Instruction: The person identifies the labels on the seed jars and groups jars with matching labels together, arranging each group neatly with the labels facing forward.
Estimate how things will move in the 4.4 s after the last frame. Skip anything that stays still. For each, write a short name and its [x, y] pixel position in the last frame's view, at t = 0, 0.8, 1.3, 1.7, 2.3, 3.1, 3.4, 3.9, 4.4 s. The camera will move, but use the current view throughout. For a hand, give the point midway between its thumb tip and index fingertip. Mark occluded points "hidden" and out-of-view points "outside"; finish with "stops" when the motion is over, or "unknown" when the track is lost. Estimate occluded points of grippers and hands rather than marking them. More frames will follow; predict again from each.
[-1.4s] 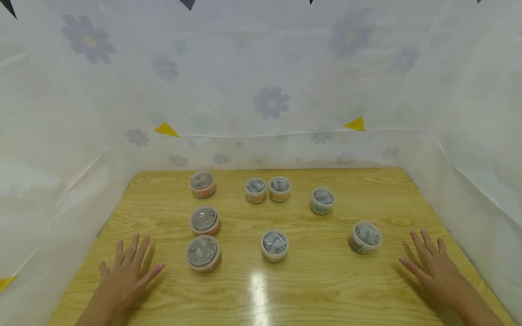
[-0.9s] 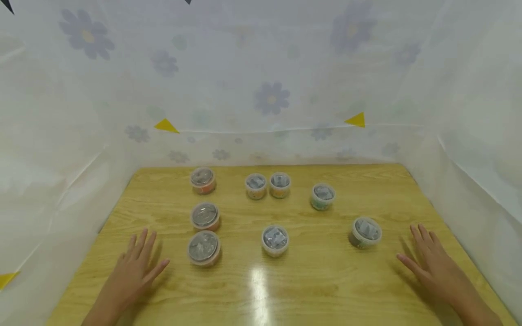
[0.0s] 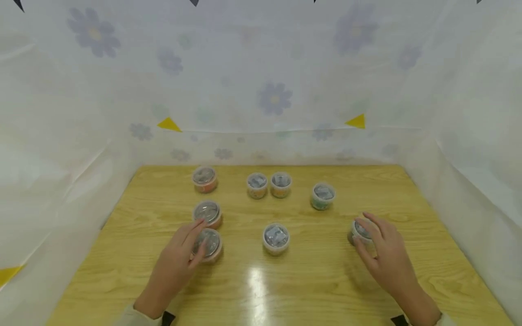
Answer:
seed jar with yellow label: [276, 239] [276, 239] [276, 239] [281, 243] [281, 241] [276, 247] [276, 250] stops
left hand: [209, 233] [266, 245] [269, 239] [274, 241] [273, 238] [270, 234] [270, 237] [271, 241] [271, 242]
right hand: [356, 231] [293, 244] [286, 243] [286, 241] [289, 238] [290, 239] [291, 240] [286, 244] [285, 244]

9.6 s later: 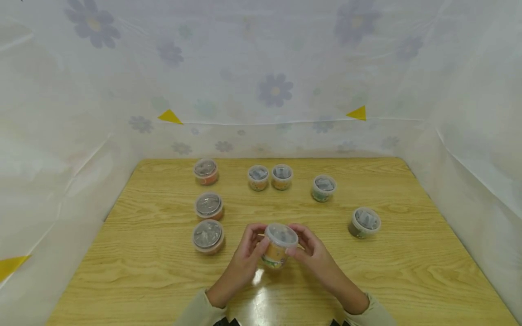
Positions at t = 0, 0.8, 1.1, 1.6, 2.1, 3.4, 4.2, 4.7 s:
seed jar with yellow label: [279, 244] [278, 243] [277, 243] [280, 247] [277, 243] [281, 233] [282, 226] [281, 219]
left hand: [271, 234] [268, 234] [267, 233] [276, 238] [271, 234] [276, 225] [278, 215] [278, 210]
right hand: [289, 238] [289, 238] [289, 238] [286, 238] [288, 235] [291, 227] [291, 219] [290, 213]

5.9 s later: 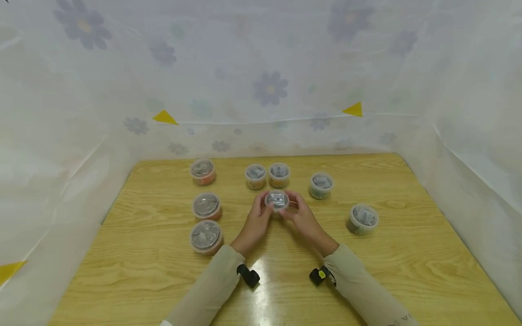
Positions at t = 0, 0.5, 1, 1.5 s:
left hand: [273, 197] [272, 192] [273, 180] [277, 176]
right hand: [284, 201] [286, 195] [290, 176] [289, 170]

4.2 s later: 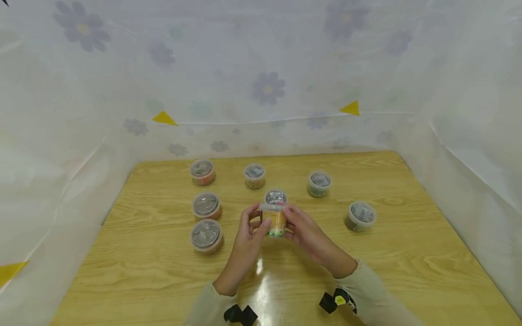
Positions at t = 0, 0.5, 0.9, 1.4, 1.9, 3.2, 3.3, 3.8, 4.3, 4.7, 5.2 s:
seed jar with yellow label: [273, 221] [274, 222] [275, 220] [274, 222] [276, 220] [301, 203] [303, 204] [304, 207] [305, 204] [303, 200] [302, 200]
left hand: [267, 211] [270, 214] [268, 213] [270, 213] [271, 212] [299, 198] [299, 200] stops
right hand: [284, 207] [285, 208] [288, 208] [284, 211] [285, 211] [312, 200] [312, 200] [313, 202] [313, 199] [311, 196] [311, 195]

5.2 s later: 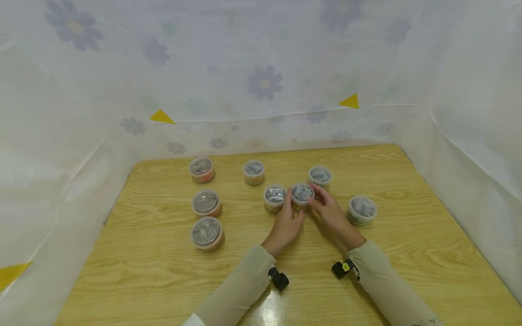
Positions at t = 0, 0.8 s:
left hand: [299, 199] [300, 213]

